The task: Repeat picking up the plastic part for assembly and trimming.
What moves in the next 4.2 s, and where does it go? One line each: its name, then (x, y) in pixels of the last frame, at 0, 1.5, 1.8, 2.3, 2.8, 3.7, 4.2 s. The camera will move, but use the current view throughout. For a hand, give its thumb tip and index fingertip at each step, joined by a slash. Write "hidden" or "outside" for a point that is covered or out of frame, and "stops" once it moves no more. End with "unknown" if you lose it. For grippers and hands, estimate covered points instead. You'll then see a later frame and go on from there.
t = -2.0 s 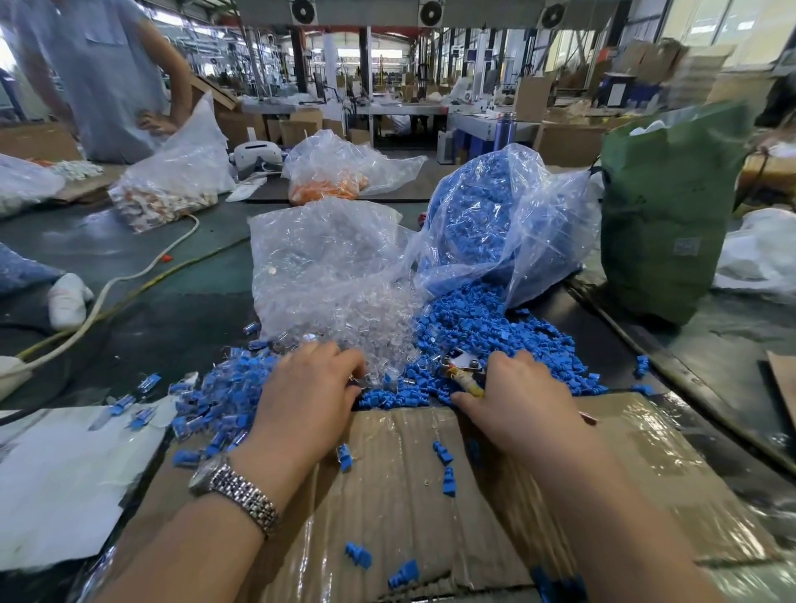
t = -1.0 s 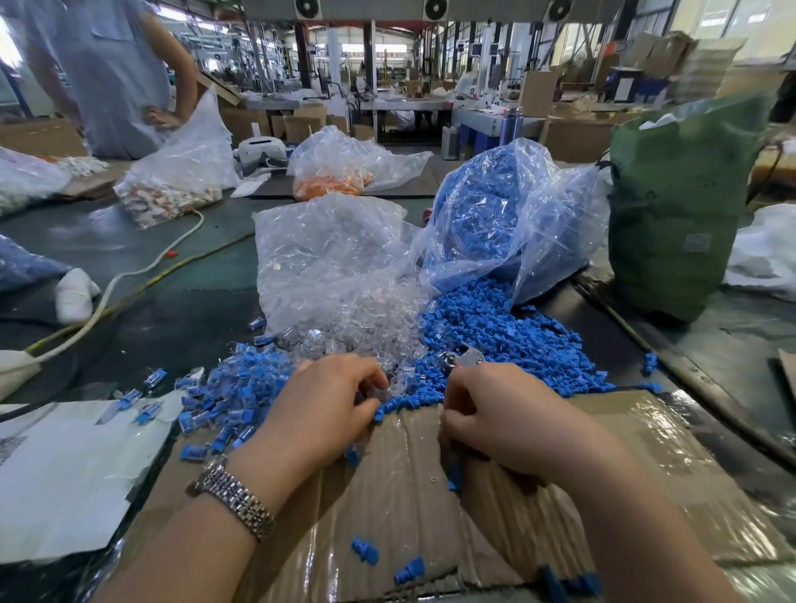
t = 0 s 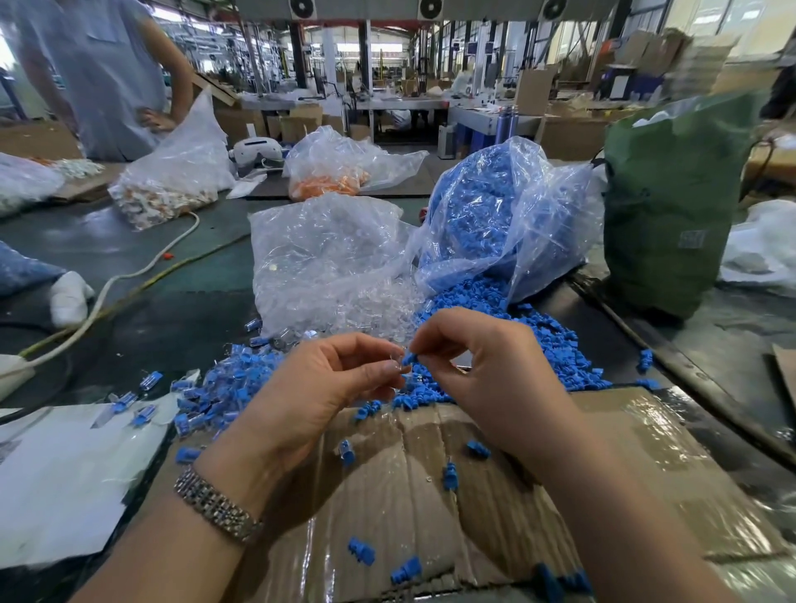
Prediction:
pliers with taped handle: (463, 361) (427, 374) (421, 372) (470, 342) (474, 378) (574, 412) (574, 412)
clear plastic housing: (398, 366) (375, 339) (373, 340) hidden hidden hidden hidden
small blue plastic insert: (408, 359) (380, 331) (377, 332) hidden hidden hidden hidden
left hand: (392, 372)/(400, 361) (370, 347)/(379, 328) (370, 347)/(376, 325) (307, 331)/(316, 320) (362, 375)/(355, 374) (368, 366)/(376, 360) (380, 373)/(389, 370)
right hand: (423, 358)/(415, 355) (407, 393)/(414, 421) (396, 380)/(423, 424) (435, 345)/(464, 386) (453, 390)/(499, 374) (435, 371)/(428, 361) (397, 370)/(394, 365)

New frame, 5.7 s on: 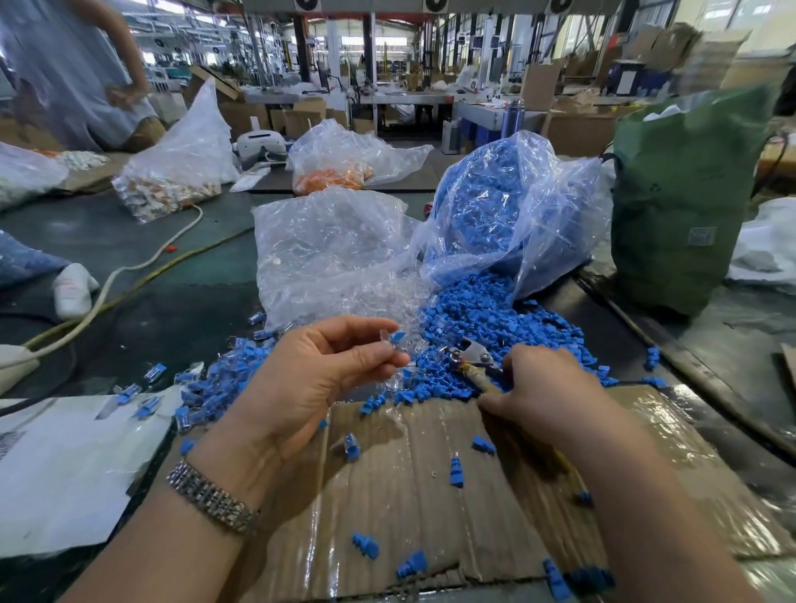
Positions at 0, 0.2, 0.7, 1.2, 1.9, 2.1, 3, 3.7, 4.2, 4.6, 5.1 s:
pliers with taped handle: (483, 379) (490, 355) (440, 368) (432, 366) (487, 371) (479, 378) (572, 410) (572, 410) (479, 386) (463, 358) (430, 369)
clear plastic housing: hidden hidden hidden hidden hidden hidden (380, 367) (391, 357) (384, 342) (368, 322) (379, 332)
small blue plastic insert: hidden hidden hidden hidden hidden hidden (395, 362) (398, 355) (396, 342) (375, 315) (383, 325)
left hand: (383, 355)/(397, 334) (375, 347)/(390, 329) (381, 340)/(390, 321) (384, 340)/(391, 323) (354, 383)/(362, 379) (355, 362)/(357, 367) (382, 357)/(385, 365) (386, 373)/(401, 356) (384, 359)/(396, 344) (367, 336)/(377, 316) (378, 339)/(383, 324)
right hand: (472, 398)/(510, 385) (491, 369)/(510, 383) (417, 385)/(433, 416) (398, 365)/(427, 415) (462, 380)/(504, 376) (451, 389)/(495, 373) (404, 360)/(399, 360) (403, 355)/(401, 351) (471, 398)/(507, 398) (440, 381)/(450, 405) (402, 381)/(416, 417)

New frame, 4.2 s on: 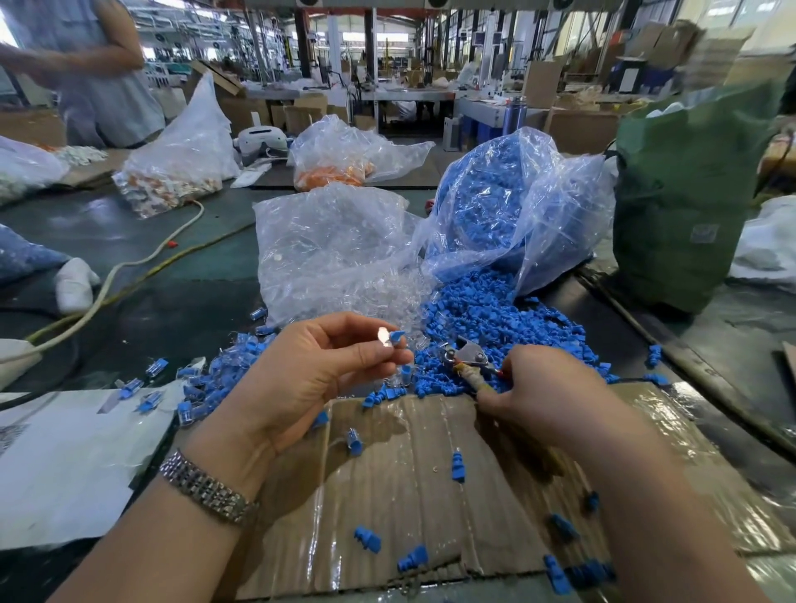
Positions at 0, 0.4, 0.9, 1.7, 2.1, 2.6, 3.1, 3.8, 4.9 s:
pliers with taped handle: (479, 382) (464, 353) (430, 364) (495, 363) (483, 367) (578, 399) (578, 399) (578, 399) (498, 398)
clear plastic housing: (384, 337) (368, 317) (380, 327) hidden hidden hidden hidden hidden hidden
small blue plastic insert: (397, 337) (376, 311) (384, 320) hidden hidden hidden hidden hidden hidden
clear plastic housing: hidden hidden hidden hidden hidden hidden (400, 390) (396, 360) (393, 334)
small blue plastic insert: hidden hidden hidden hidden hidden hidden hidden (408, 353) (403, 332)
left hand: (385, 354)/(397, 340) (367, 331)/(377, 311) (379, 334)/(383, 319) (312, 339)/(326, 337) (392, 386)/(388, 380) (401, 381)/(413, 370) (405, 400)/(409, 380) (391, 367)/(398, 355) (392, 351)/(399, 336)
right hand: (471, 394)/(507, 394) (440, 377)/(450, 401) (403, 376)/(416, 412) (472, 368)/(515, 376) (466, 379)/(506, 372) (435, 379)/(420, 370) (450, 385)/(437, 390) (414, 345)/(414, 347) (461, 363)/(495, 348)

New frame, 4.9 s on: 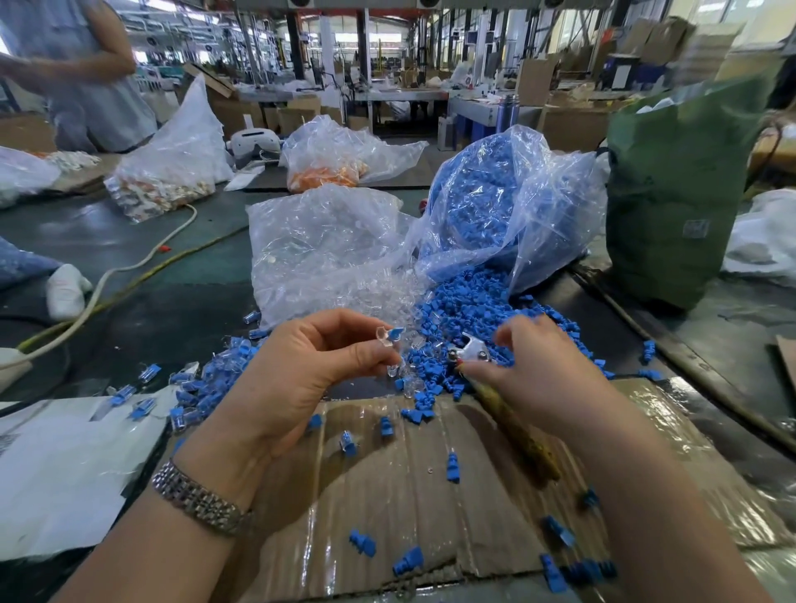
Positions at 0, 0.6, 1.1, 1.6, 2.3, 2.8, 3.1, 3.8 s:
pliers with taped handle: (493, 398) (447, 363) (429, 365) (432, 366) (491, 340) (477, 364) (554, 399) (554, 399)
clear plastic housing: (384, 336) (366, 323) (379, 332) (381, 339) hidden hidden hidden hidden
small blue plastic insert: (394, 333) (375, 316) (382, 324) (386, 333) hidden hidden hidden hidden
clear plastic housing: hidden hidden hidden hidden hidden hidden (399, 407) (394, 355)
left hand: (384, 353)/(391, 337) (371, 336)/(378, 311) (381, 337)/(385, 318) (380, 343)/(389, 328) (274, 340)/(282, 335) (412, 395)/(400, 397) (406, 408)/(403, 401) (393, 370)/(394, 351)
right hand: (455, 363)/(489, 348) (425, 385)/(442, 414) (404, 374)/(425, 414) (405, 372)/(428, 424) (470, 348)/(498, 371) (447, 378)/(487, 352) (397, 407)/(400, 396) (429, 332)/(416, 327)

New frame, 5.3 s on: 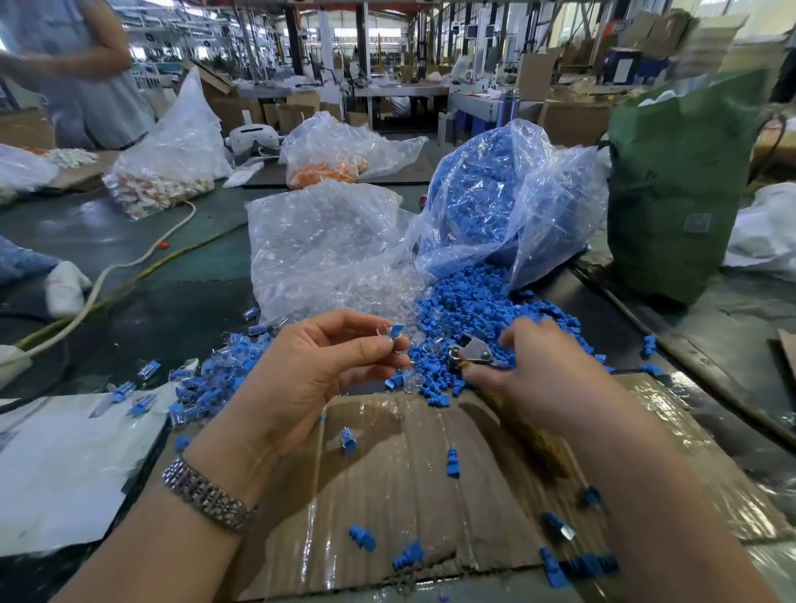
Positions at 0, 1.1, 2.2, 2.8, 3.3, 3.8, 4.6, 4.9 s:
pliers with taped handle: (488, 373) (436, 362) (486, 364) (578, 403) (578, 403) (578, 403) (497, 387) (500, 349)
clear plastic housing: hidden hidden hidden (394, 357) (379, 339) (391, 335) (383, 330) (368, 318)
small blue plastic insert: hidden hidden hidden hidden hidden (417, 322) (394, 327) (376, 314)
left hand: (383, 350)/(392, 336) (380, 338)/(388, 318) (420, 380)/(419, 365) (396, 366)/(397, 354) (376, 348)/(381, 334) (382, 343)/(399, 333) (377, 342)/(395, 325) (364, 331)/(381, 313)
right hand: (457, 370)/(498, 351) (409, 377)/(419, 408) (467, 381)/(512, 366) (426, 388)/(434, 386) (396, 393)/(407, 395) (427, 324)/(428, 310) (473, 410)/(521, 381) (493, 366)/(520, 389)

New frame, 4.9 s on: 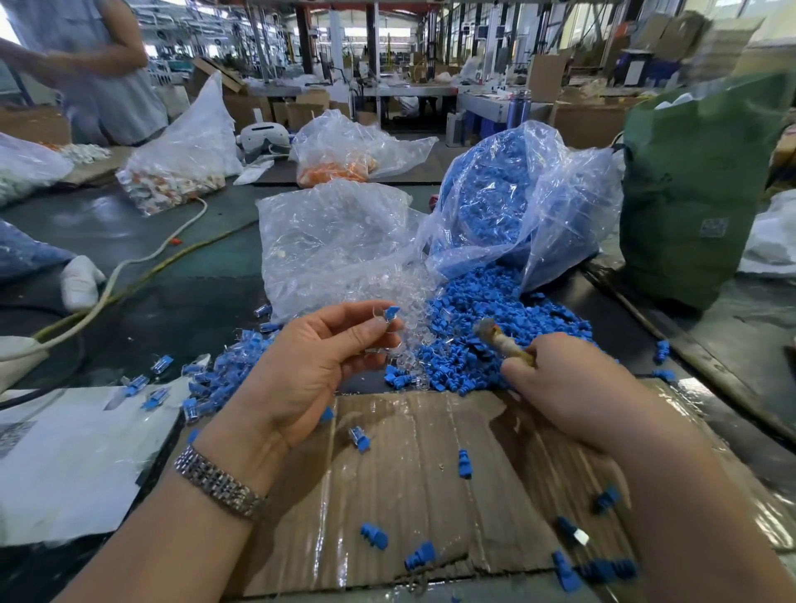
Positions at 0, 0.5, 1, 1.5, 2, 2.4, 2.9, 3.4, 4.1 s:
pliers with taped handle: (512, 351) (450, 358) (444, 360) (504, 357) (485, 363) (602, 415) (602, 415) (556, 404) (500, 390)
clear plastic housing: (382, 316) (393, 316) (394, 327) hidden hidden hidden hidden hidden hidden
clear plastic housing: hidden hidden hidden hidden hidden hidden (417, 353) (412, 342) (407, 335)
small blue plastic insert: hidden hidden hidden hidden hidden hidden (445, 345) (423, 341) (417, 333)
left hand: (378, 329)/(395, 311) (386, 324)/(397, 305) (391, 330)/(401, 311) (308, 329)/(323, 323) (426, 377)/(433, 372) (437, 387)/(427, 380) (417, 375)/(422, 347) (414, 364)/(417, 338) (406, 354)/(410, 333)
right hand: (505, 367)/(532, 390) (426, 379)/(431, 410) (407, 367)/(437, 414) (478, 362)/(525, 372) (467, 374)/(473, 336) (456, 371)/(445, 373) (450, 337)/(451, 340) (426, 340)/(425, 343) (475, 401)/(528, 377)

